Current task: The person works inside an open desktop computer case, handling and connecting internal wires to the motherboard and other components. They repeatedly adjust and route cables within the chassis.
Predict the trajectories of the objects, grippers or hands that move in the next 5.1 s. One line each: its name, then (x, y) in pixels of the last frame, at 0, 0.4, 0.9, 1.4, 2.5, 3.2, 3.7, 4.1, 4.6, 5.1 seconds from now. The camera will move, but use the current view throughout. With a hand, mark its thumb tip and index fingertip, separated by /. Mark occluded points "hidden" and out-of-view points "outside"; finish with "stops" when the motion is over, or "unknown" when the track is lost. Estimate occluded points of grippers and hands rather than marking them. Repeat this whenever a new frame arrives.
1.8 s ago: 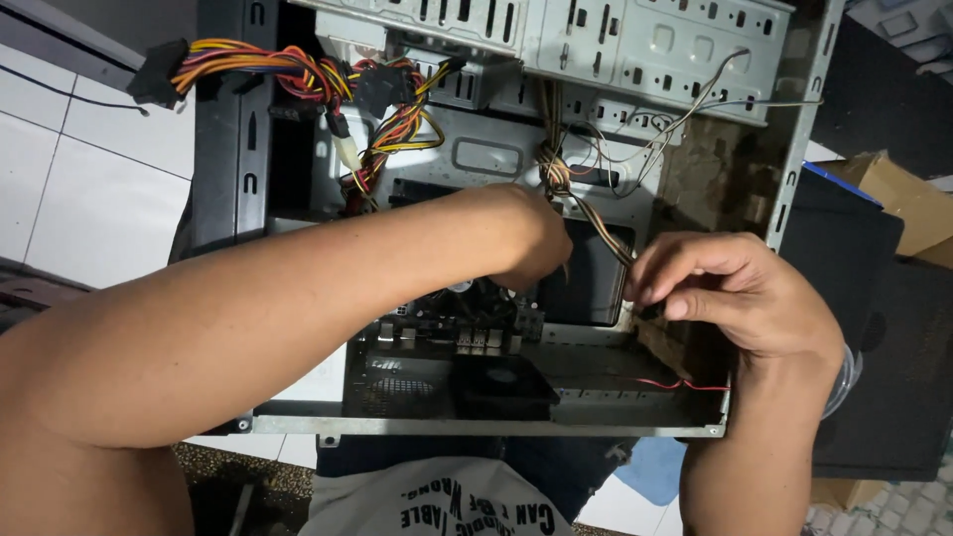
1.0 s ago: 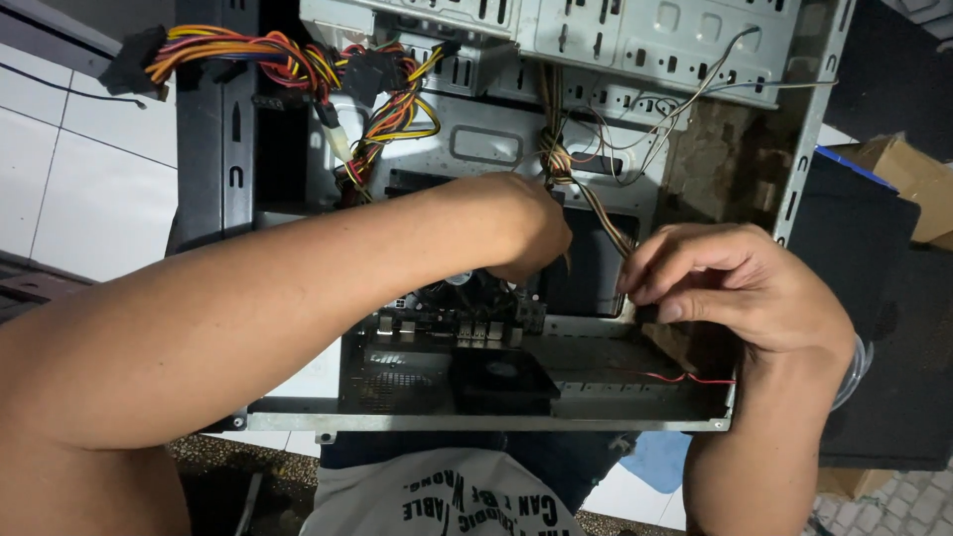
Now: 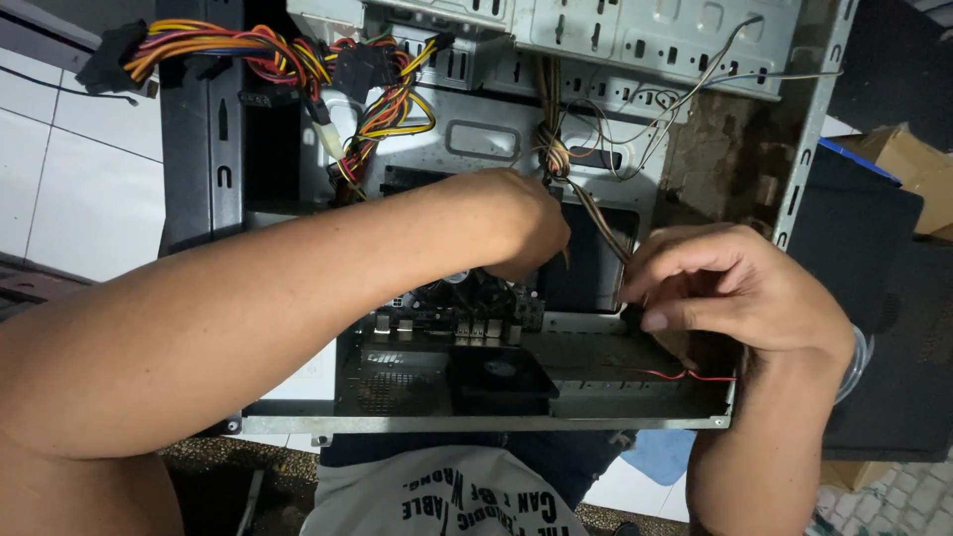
bundle of thin multicolored front-panel wires with black connectors: (563, 171) (570, 165) (577, 166) (695, 215) (643, 163) (585, 154) stops
left hand: (501, 265)/(509, 253) (517, 269)/(516, 253) (530, 255)/(512, 251) (694, 261)/(713, 218) (612, 232)/(607, 220) (535, 192)/(560, 211) (562, 178)/(565, 197) (559, 183)/(560, 199) stops
right hand: (641, 325)/(627, 305) (648, 291)/(613, 293) (656, 305)/(674, 303) (692, 237)/(731, 234) (696, 230)/(711, 226) (681, 240)/(698, 230) (688, 238)/(706, 232) stops

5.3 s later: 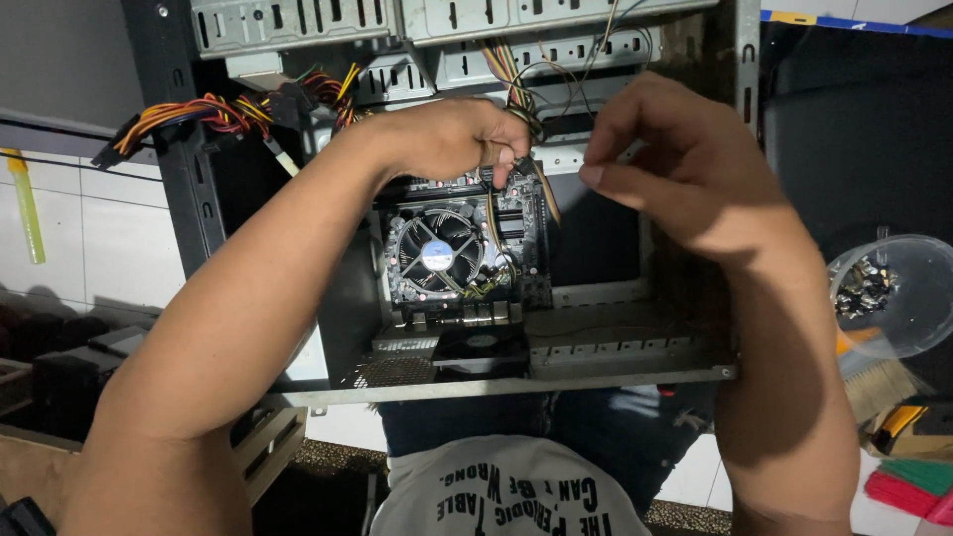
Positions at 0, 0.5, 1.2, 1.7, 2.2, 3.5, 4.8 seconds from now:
bundle of thin multicolored front-panel wires with black connectors: (529, 121) (542, 146) (550, 159) (544, 132) (538, 127) (531, 120) (525, 109)
left hand: (509, 156)/(508, 175) (528, 146)/(512, 163) (544, 153)/(536, 178) (535, 182)/(533, 180) (498, 176)/(503, 191) (502, 187)/(490, 196) (496, 188)/(499, 178)
right hand: (589, 172)/(599, 164) (581, 157)/(568, 144) (570, 175)/(570, 154) (592, 154)/(584, 139) (604, 160)/(594, 160) (595, 168)/(586, 168) (604, 174)/(581, 169)

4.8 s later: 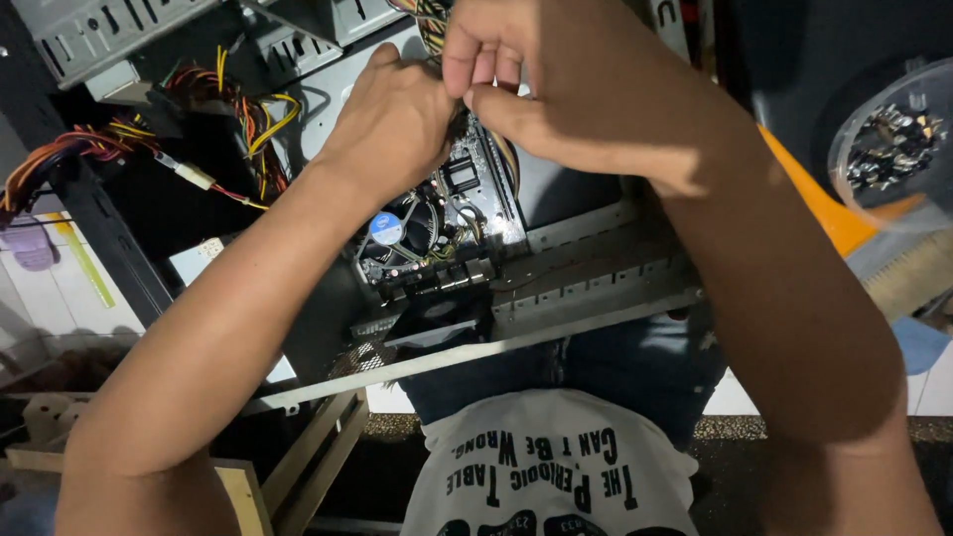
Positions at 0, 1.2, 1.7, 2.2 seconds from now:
bundle of thin multicolored front-panel wires with black connectors: (436, 37) (315, 13) (361, 94) (388, 56)
left hand: (434, 137)/(431, 126) (425, 63)/(472, 26) outside unknown
right hand: (486, 93)/(458, 95) (439, 105)/(428, 16) outside outside

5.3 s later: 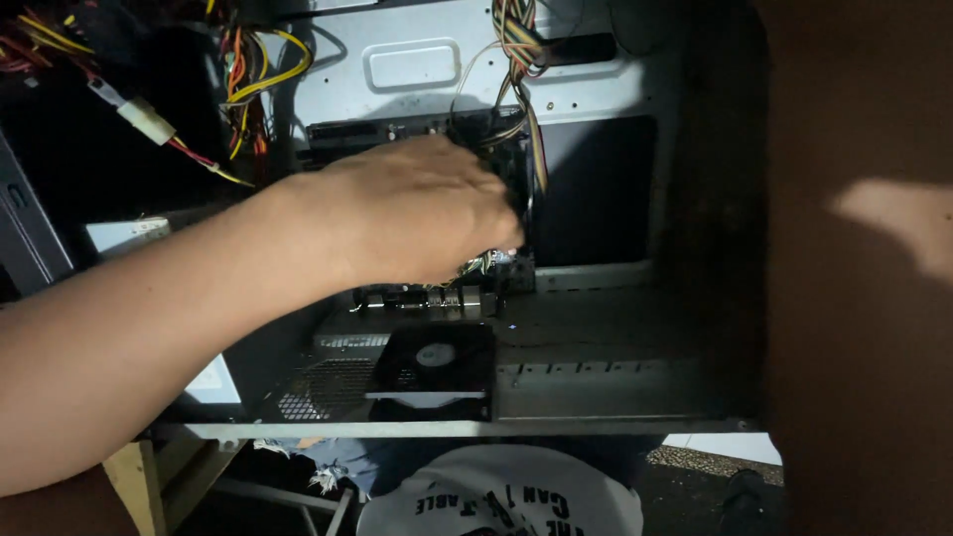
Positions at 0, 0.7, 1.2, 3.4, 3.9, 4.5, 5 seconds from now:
bundle of thin multicolored front-panel wires with black connectors: (521, 57) (524, 107) (523, 65) (490, 47) (447, 34) (473, 36) (499, 45)
left hand: (448, 236)/(474, 261) (471, 199)/(436, 244) (475, 225)/(465, 260) (424, 209)/(441, 218) (449, 198)/(450, 195) (416, 200)/(508, 165) (476, 222)/(473, 228)

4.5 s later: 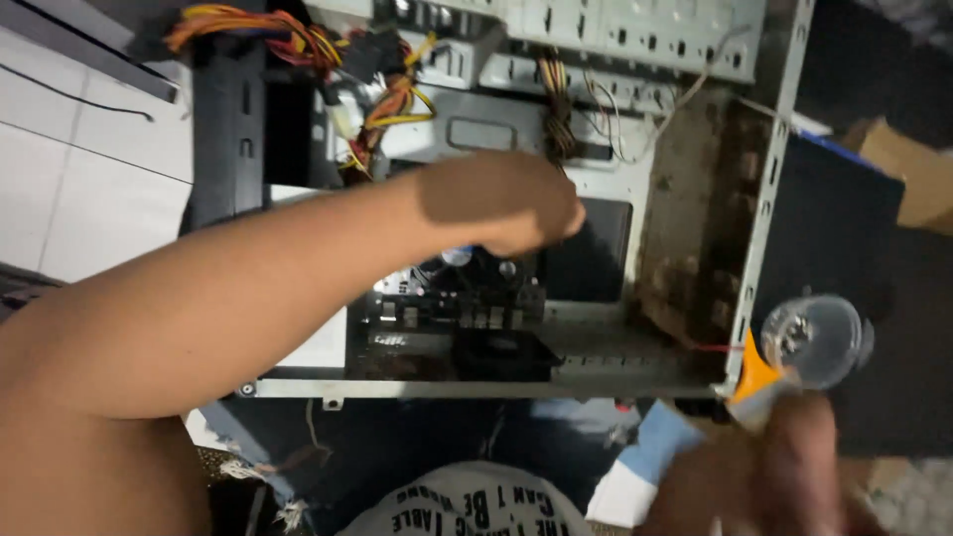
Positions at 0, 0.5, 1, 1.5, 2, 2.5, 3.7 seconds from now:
bundle of thin multicolored front-panel wires with black connectors: (560, 134) (574, 143) (565, 142) (569, 144) (569, 139) (570, 142) (579, 144)
left hand: (494, 236)/(555, 224) (534, 260)/(527, 266) (530, 283)/(522, 291) (521, 288)/(526, 287) (525, 286)/(526, 287) (524, 291)/(527, 290) (516, 269)/(515, 265)
right hand: (729, 459)/(682, 487) (571, 338)/(513, 286) (570, 344)/(527, 317) (570, 345)/(525, 317) (570, 345)/(520, 317) (571, 344)/(519, 319) (600, 325)/(519, 312)

